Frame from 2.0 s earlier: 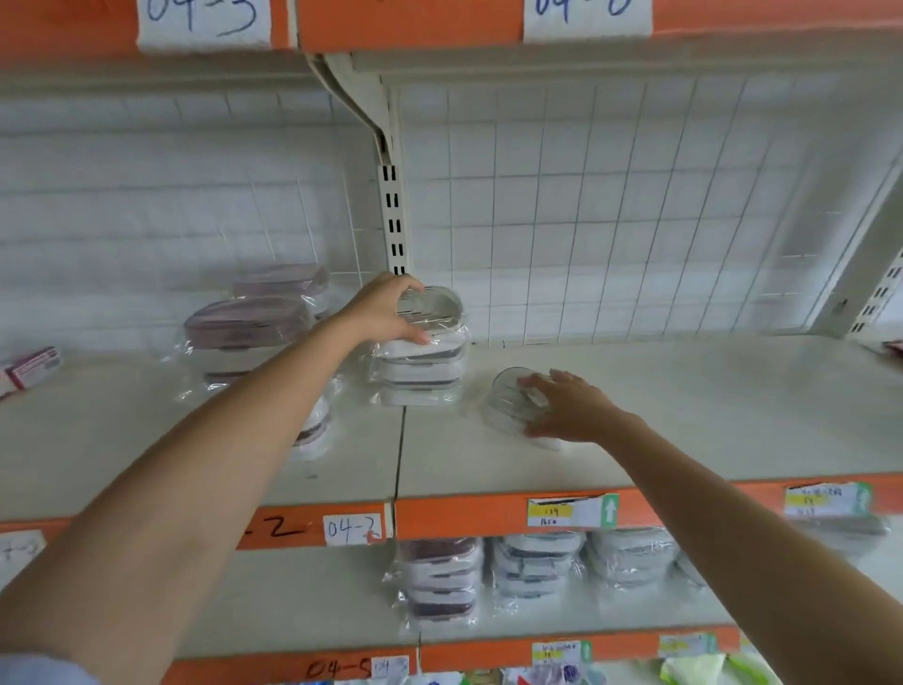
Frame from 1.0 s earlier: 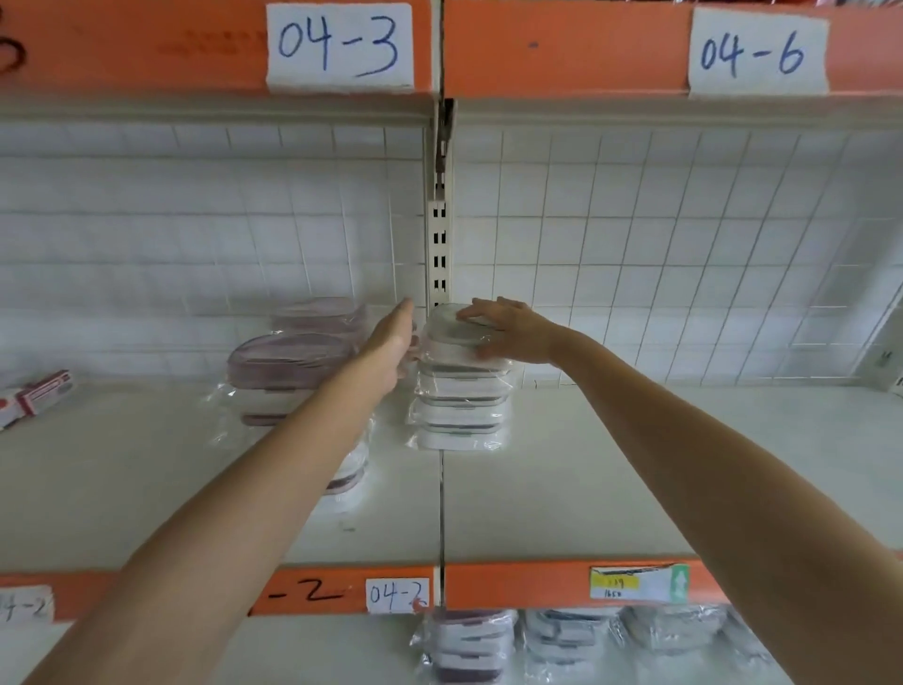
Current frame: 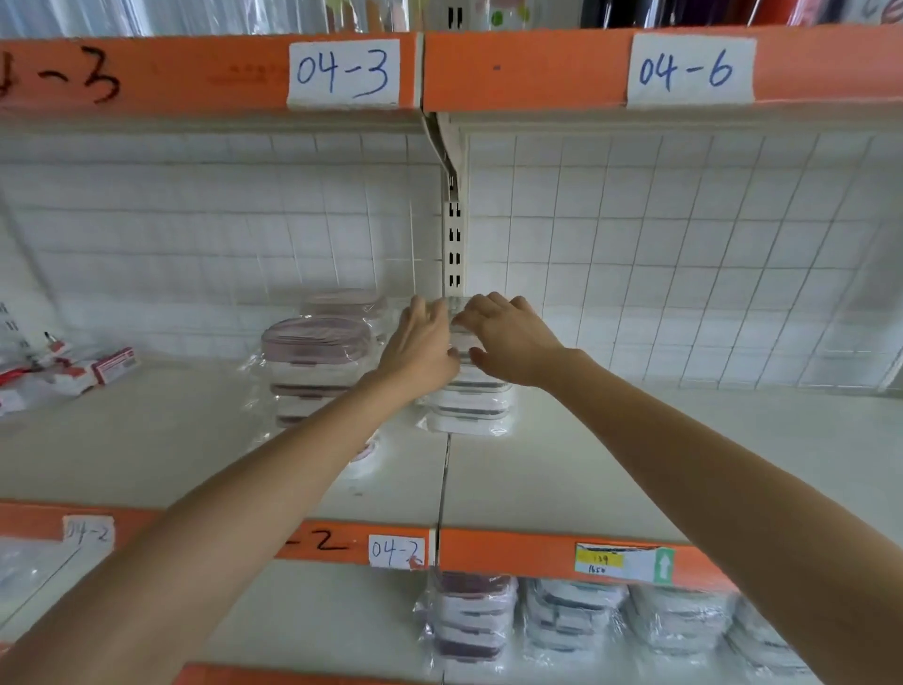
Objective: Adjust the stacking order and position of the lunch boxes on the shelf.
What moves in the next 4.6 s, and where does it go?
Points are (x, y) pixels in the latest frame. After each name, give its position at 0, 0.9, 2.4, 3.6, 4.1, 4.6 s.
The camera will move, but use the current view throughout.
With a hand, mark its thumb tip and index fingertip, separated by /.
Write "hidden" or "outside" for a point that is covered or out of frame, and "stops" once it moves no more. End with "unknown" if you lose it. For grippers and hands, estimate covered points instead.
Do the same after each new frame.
pink-lidded lunch box: (476, 589) (476, 589) (462, 577) outside outside (530, 491)
pink-lidded lunch box: (474, 614) (474, 614) (474, 614) (464, 603) outside (428, 525)
left hand: (452, 346)/(445, 303) (399, 559)/(395, 542) (409, 622)/(410, 610) (469, 642)/(466, 563) outside/(361, 635) (449, 574)/(424, 479)
right hand: (468, 345)/(448, 307) (466, 547)/(460, 527) (454, 613)/(468, 530) outside/(517, 654) outside/(503, 684) (510, 547)/(535, 471)

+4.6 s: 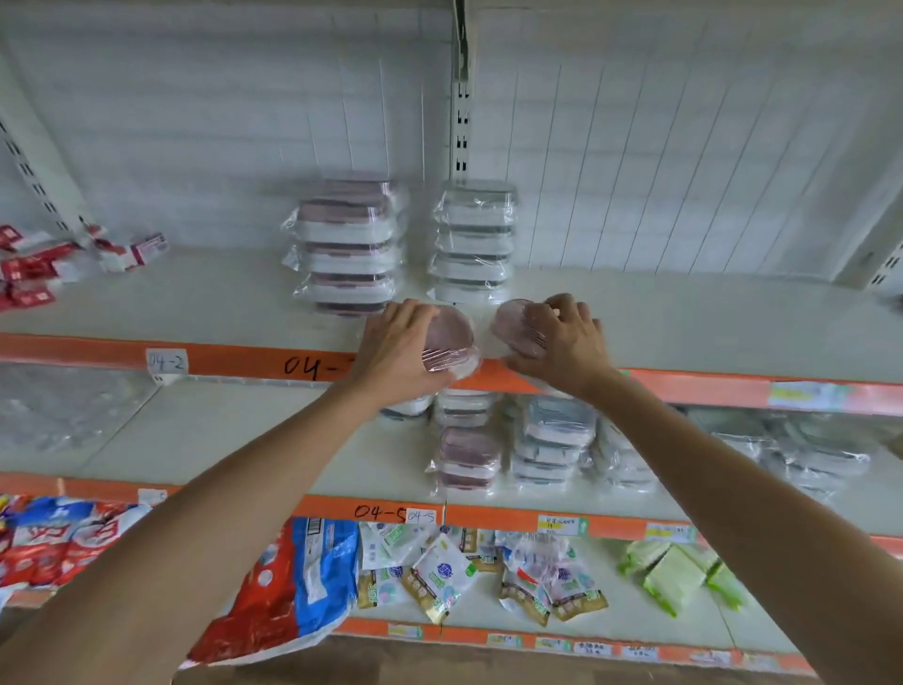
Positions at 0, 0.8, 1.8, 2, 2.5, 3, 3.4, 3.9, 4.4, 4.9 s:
pink-lidded lunch box: (521, 329) (553, 314) (463, 288) (465, 288) (473, 299) stops
pink-lidded lunch box: (442, 342) (469, 320) (467, 328) stops
pink-lidded lunch box: (467, 453) (467, 453) (467, 453) (467, 453) (467, 453) (467, 453) (467, 453) (460, 443) (457, 468) (499, 521)
left hand: (458, 375)/(437, 313) (473, 343)/(452, 280) (458, 316)/(441, 284) (456, 317)/(442, 287) (421, 372)/(417, 359) (444, 446)/(445, 435) (438, 487)/(442, 472) (422, 482)/(423, 471) (420, 484)/(416, 477) (461, 498)/(463, 458)
right hand: (503, 360)/(526, 310) (545, 339)/(551, 295) (467, 314)/(458, 264) (467, 312)/(459, 262) (470, 377)/(459, 348) (469, 465)/(462, 443) (459, 492)/(467, 453) (462, 462)/(468, 431) (474, 500)/(464, 469) (513, 571)/(520, 514)

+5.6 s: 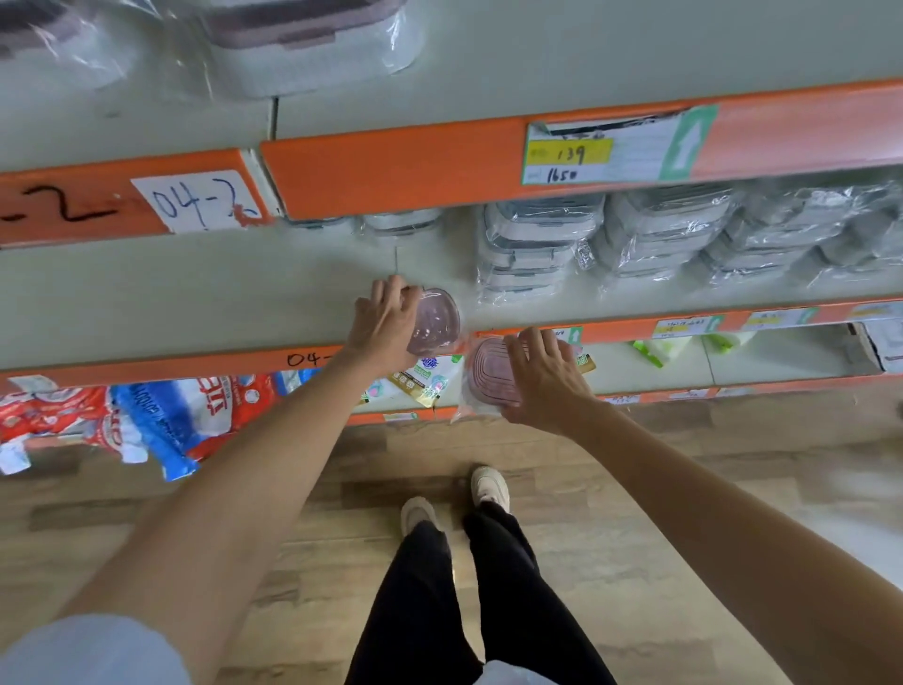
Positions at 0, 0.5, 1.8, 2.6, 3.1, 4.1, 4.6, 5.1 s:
pink-lidded lunch box: (310, 45) (310, 45) (310, 45) (310, 45) (310, 45) (267, 42) (239, 41) (239, 41)
pink-lidded lunch box: (495, 371) (443, 411) outside outside outside outside outside outside
pink-lidded lunch box: (429, 322) (345, 408) outside outside outside outside outside outside
left hand: (411, 348)/(413, 289) (361, 423)/(332, 343) outside outside outside outside outside unknown
right hand: (503, 404)/(512, 339) (448, 438)/(460, 345) outside outside outside outside outside outside

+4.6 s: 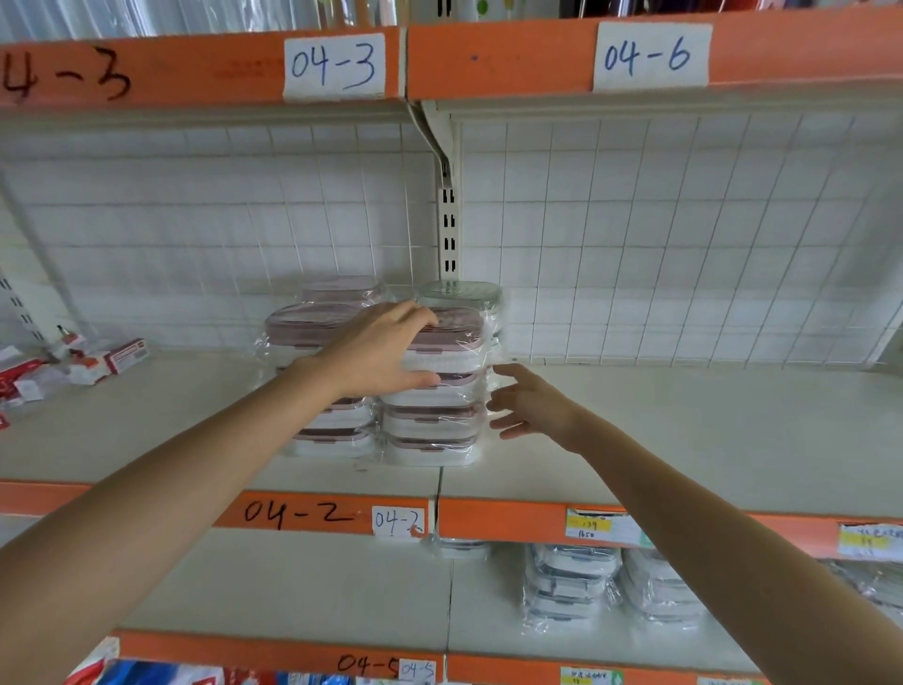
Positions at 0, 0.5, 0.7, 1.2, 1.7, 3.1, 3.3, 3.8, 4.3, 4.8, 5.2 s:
left hand: (442, 375)/(440, 319) (473, 269)/(471, 290) (471, 267)/(469, 292) (447, 265)/(447, 292) (445, 267)/(443, 289) (420, 376)/(432, 307) (417, 379)/(429, 310) (410, 485)/(412, 467) (454, 651)/(454, 618) (392, 666)/(385, 617) (372, 573)/(357, 557)
right hand: (490, 402)/(489, 372) (531, 312)/(511, 329) (527, 307)/(501, 327) (503, 307)/(483, 336) (491, 314)/(472, 362) (471, 371)/(483, 399) (473, 397)/(476, 408) (502, 465)/(499, 439) (542, 672)/(532, 628) (458, 676)/(456, 606) (411, 574)/(413, 532)

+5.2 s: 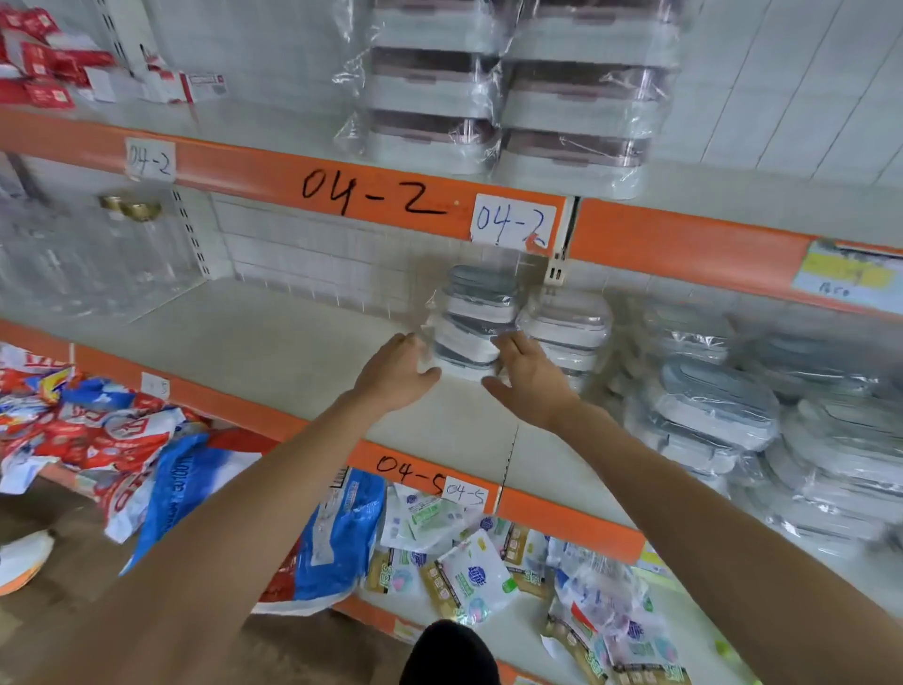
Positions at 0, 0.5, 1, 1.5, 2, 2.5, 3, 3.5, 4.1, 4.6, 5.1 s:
blue-lidded lunch box: (481, 294) (465, 297) (468, 297) (430, 326) (403, 342) (403, 350) (476, 384) (500, 393) (413, 387) (704, 152) outside
blue-lidded lunch box: (471, 335) (467, 337) (468, 335) (432, 372) (399, 387) (399, 396) (425, 378) (434, 384) (266, 377) (398, 163) (883, 164)
blue-lidded lunch box: (464, 363) (462, 364) (463, 364) (430, 402) (398, 420) (406, 389) stops
left hand: (436, 366)/(421, 350) (427, 343)/(413, 336) (421, 358)/(423, 361) (384, 407)/(388, 411) (330, 414)/(333, 424) (347, 380)/(353, 388) (415, 397)/(403, 341) (423, 413)/(426, 340) (249, 432)/(256, 327) (415, 227)/(381, 123) outside/(849, 121)
right hand: (484, 376)/(494, 337) (450, 312)/(470, 272) (459, 321)/(467, 281) (434, 361)/(432, 307) (413, 370)/(414, 320) (411, 387)/(426, 325) (470, 425)/(504, 361) (491, 433)/(527, 371) (409, 452)/(455, 339) (691, 266)/(727, 96) outside

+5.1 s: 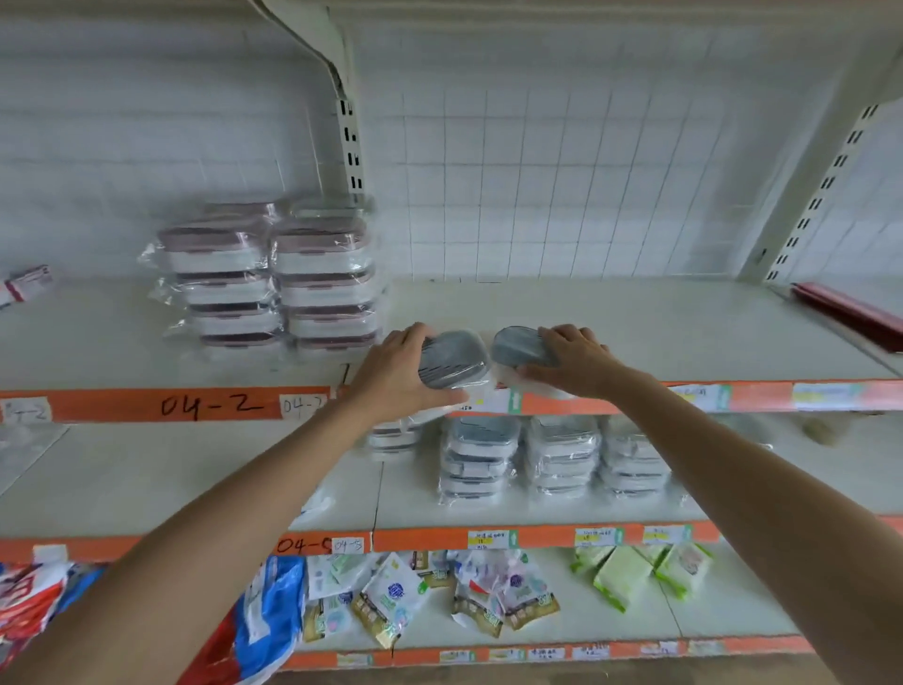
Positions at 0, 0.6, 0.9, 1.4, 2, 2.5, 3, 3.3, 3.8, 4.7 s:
blue-lidded lunch box: (525, 354) (529, 318) (522, 303) (470, 276) (457, 292) (423, 275) (424, 270) (428, 275) (428, 275) hidden
blue-lidded lunch box: (451, 366) (458, 328) (466, 319) (464, 328) (461, 328) (427, 310) (425, 303) (426, 308) (426, 308) hidden
blue-lidded lunch box: (313, 503) (313, 503) (313, 503) (313, 503) (313, 503) (313, 503) (313, 503) (313, 503) (313, 503) (281, 488)
left hand: (469, 396)/(438, 344) (469, 348)/(443, 297) (455, 341)/(428, 306) (437, 335)/(424, 309) (430, 333)/(418, 331) (412, 347)/(417, 343) (401, 353)/(410, 346) (363, 374)/(368, 366) (208, 569)/(212, 562) (235, 550)/(228, 538)
right hand: (518, 366)/(537, 327) (525, 342)/(544, 291) (515, 324)/(537, 281) (479, 299)/(473, 252) (475, 327)/(459, 267) (437, 310)/(427, 256) (439, 305)/(426, 262) (405, 360)/(388, 328) (294, 561)/(283, 511) (279, 514)/(282, 464)

